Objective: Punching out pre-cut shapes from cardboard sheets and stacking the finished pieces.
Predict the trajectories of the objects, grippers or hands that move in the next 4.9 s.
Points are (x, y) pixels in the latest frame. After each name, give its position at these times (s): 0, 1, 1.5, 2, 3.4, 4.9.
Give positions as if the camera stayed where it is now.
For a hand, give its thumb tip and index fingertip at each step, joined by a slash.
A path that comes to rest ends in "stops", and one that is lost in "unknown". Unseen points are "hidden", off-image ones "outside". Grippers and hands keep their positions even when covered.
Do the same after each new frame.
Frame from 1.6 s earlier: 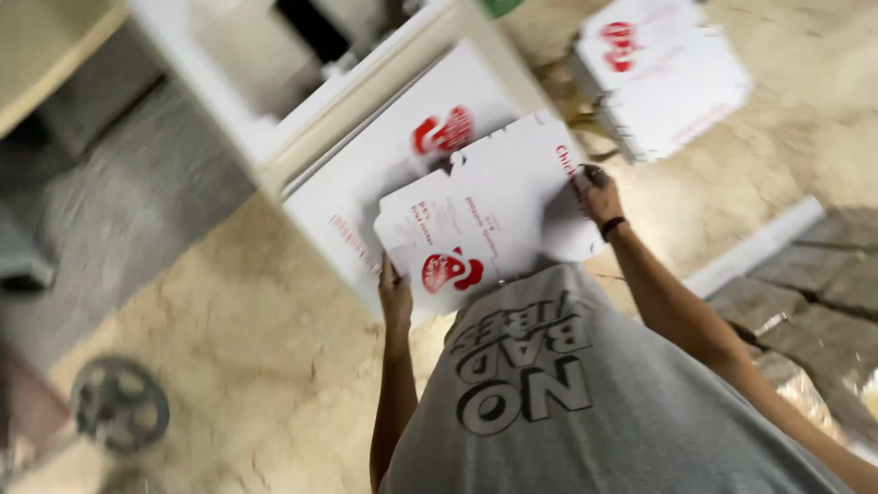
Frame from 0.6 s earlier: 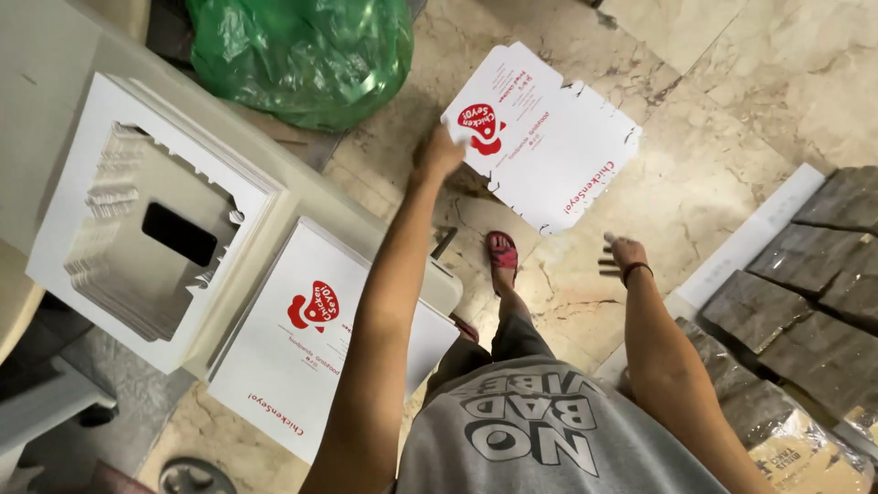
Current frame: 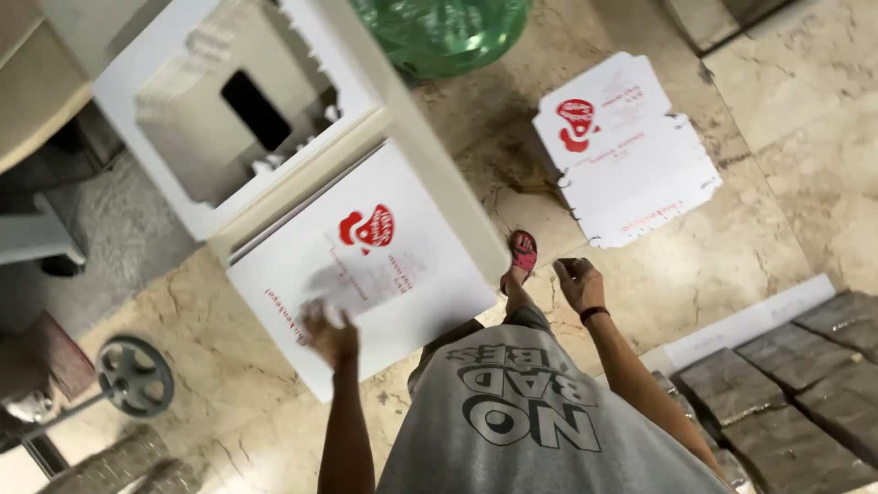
printed cardboard sheet with pre-cut box blank: (362, 268) (357, 268) (357, 271) (365, 269) (370, 293) (365, 295)
left hand: (342, 308)/(320, 296) (302, 360)/(288, 357) (301, 360)/(286, 356) (302, 361)/(286, 355) (309, 404)/(295, 390) (417, 284)/(416, 237)
right hand: (557, 262)/(559, 261) (469, 283)/(481, 282) (471, 292)/(479, 282) (452, 290)/(475, 280) (461, 328)/(472, 331) (389, 226)/(415, 236)

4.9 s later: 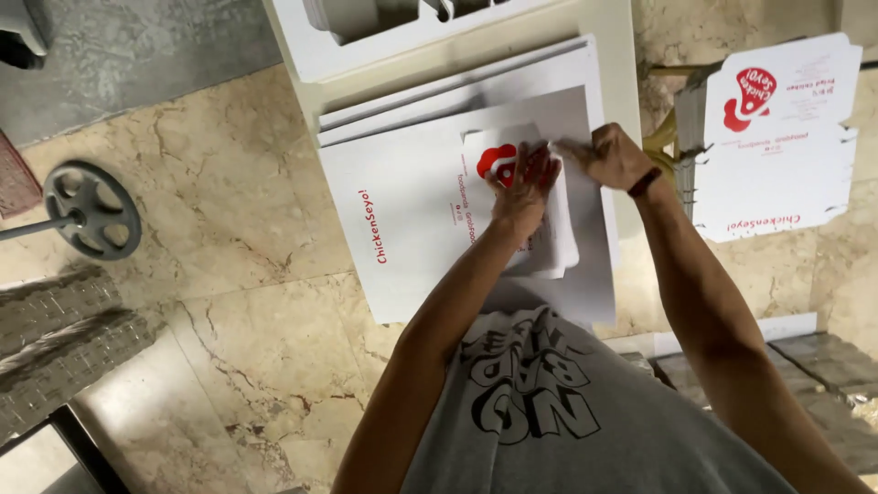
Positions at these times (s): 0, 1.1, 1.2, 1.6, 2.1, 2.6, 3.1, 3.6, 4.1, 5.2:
printed cardboard sheet with pre-cut box blank: (464, 213) (472, 216) (468, 204) (469, 201) (462, 215) (482, 214) (482, 212) (476, 218) (457, 216) (467, 234)
left hand: (532, 219)/(556, 167) (506, 213)/(518, 158) (485, 210)/(516, 176) (473, 277)/(512, 233) (494, 239)/(525, 221) (487, 258)/(528, 223) (472, 262)/(517, 237) (451, 258)/(492, 245) (432, 265)/(482, 253) (430, 292)/(444, 247)
right hand: (559, 146)/(585, 168) (526, 128)/(536, 97) (575, 167)/(587, 147) (548, 284)/(538, 273) (511, 291)/(518, 295) (563, 278)/(563, 271) (504, 282)/(500, 307) (489, 287)/(484, 302) (467, 295)/(471, 300) (444, 328)/(449, 296)

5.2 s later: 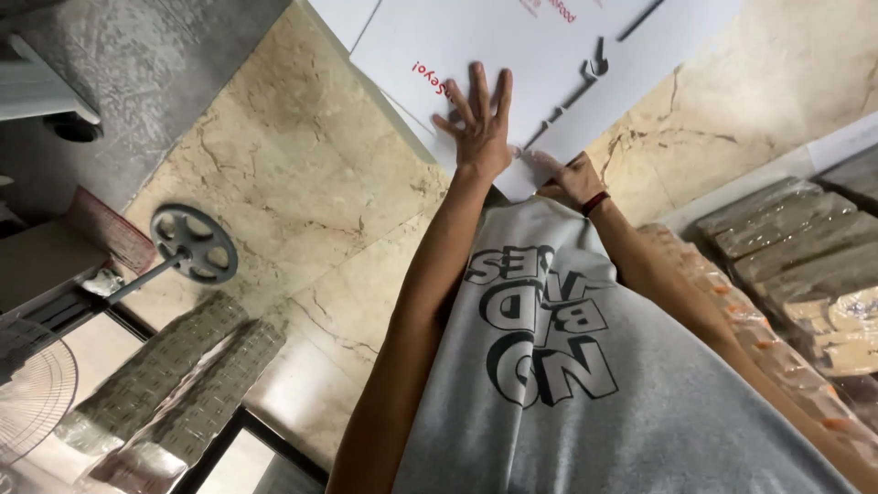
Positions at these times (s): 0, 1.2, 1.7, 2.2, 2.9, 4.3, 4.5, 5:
printed cardboard sheet with pre-cut box blank: (528, 55) (548, 23) (554, 10) (547, 6) outside (496, 16) (501, 21) outside
left hand: (508, 149)/(505, 73) (492, 121)/(504, 104) (257, 93)/(341, 18) (504, 144)/(515, 46) (459, 19)/outside (581, 145)/(590, 132) (441, 194)/(423, 196) (447, 152)/(412, 142)
right hand: (538, 193)/(532, 152) (548, 159)/(548, 173) (546, 163)/(544, 170) (537, 185)/(517, 166) (547, 174)/(552, 165) outside (698, 7)/(704, 24) outside

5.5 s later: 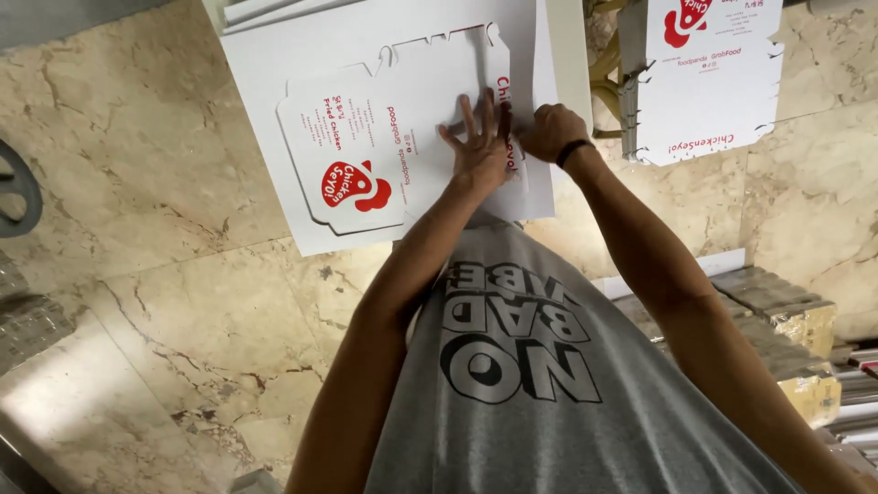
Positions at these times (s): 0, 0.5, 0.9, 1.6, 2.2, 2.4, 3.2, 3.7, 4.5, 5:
printed cardboard sheet with pre-cut box blank: (395, 130) (402, 125) (403, 126) (406, 115) (409, 115) (410, 114) (409, 122) (408, 125) stops
left hand: (515, 177)/(507, 106) (504, 168)/(509, 107) (492, 162)/(507, 100) (516, 180)/(518, 103) (506, 169)/(516, 110) (496, 167)/(516, 110) (496, 172)/(512, 117) (444, 186)/(484, 142) (432, 178)/(473, 143) (425, 202)/(441, 139)
right hand: (513, 128)/(540, 127) (518, 141)/(539, 148) (519, 154)/(552, 181) (532, 184)/(536, 210) (522, 170)/(522, 193) (518, 176)/(528, 195) (522, 184)/(516, 201) (480, 183)/(471, 208) (490, 189)/(475, 212) (440, 208)/(438, 213)

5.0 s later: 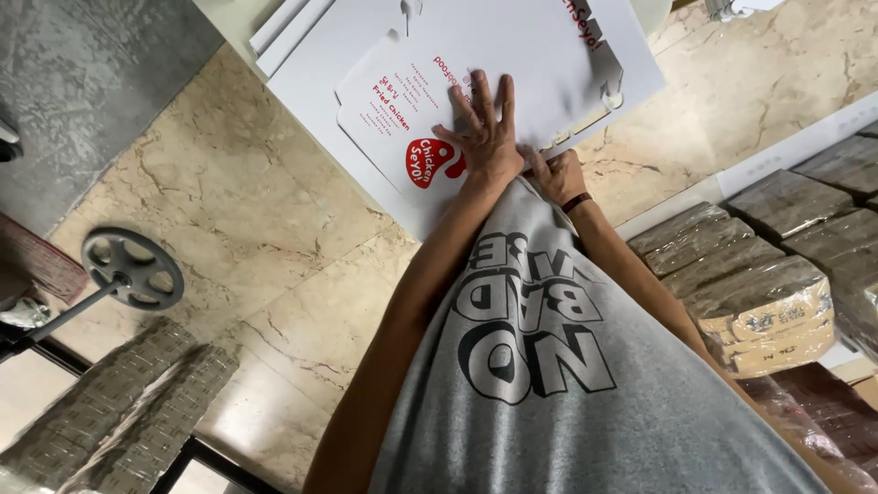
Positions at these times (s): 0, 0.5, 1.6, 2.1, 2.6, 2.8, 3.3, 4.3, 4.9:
printed cardboard sheet with pre-cut box blank: (466, 85) (475, 80) (482, 72) (474, 81) (476, 82) (488, 82) (478, 77) stops
white cardboard offcut frame: hidden hidden hidden hidden (473, 84) (473, 62) outside outside outside
left hand: (508, 155)/(507, 79) (514, 148)/(516, 75) (425, 189)/(391, 193) (422, 193)/(385, 202) (421, 194)/(384, 198) (409, 198)/(363, 198) (261, 139)/(177, 129) outside outside
right hand: (524, 156)/(523, 161) (532, 145)/(519, 180) (613, 21)/(637, 1) (587, 4)/outside outside outside outside outside outside

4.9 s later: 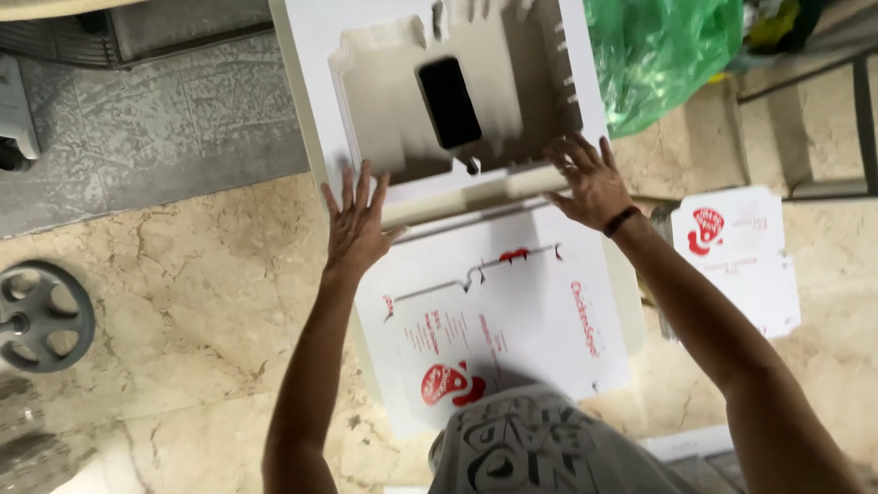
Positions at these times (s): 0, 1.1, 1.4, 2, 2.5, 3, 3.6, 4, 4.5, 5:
printed cardboard sheet with pre-cut box blank: (491, 336) (496, 358) (620, 310) (762, 269) (739, 260) stops
white cardboard offcut frame: (450, 82) (433, 72) stops
printed cardboard sheet with pre-cut box blank: (487, 309) (487, 309) (487, 309) (487, 309) (487, 309) (471, 284) (475, 294) (490, 293) (492, 297) (477, 325)
left hand: (402, 232)/(386, 175) (410, 382)/(401, 357) (600, 283)/(594, 256) (821, 240)/(795, 197) (579, 380)/(558, 391) (412, 384)/(380, 378) (386, 394)/(378, 384) (398, 388)/(392, 381) (391, 388)/(382, 379) (378, 431)/(368, 407)
right hand: (547, 200)/(553, 165) (619, 383)/(617, 364) (743, 399)/(749, 387) (780, 372)/(772, 385) (663, 377)/(661, 375) (673, 330)/(673, 324) (615, 339)/(623, 341) (618, 340)/(626, 339) (612, 361)/(605, 352) (592, 398)/(588, 388)

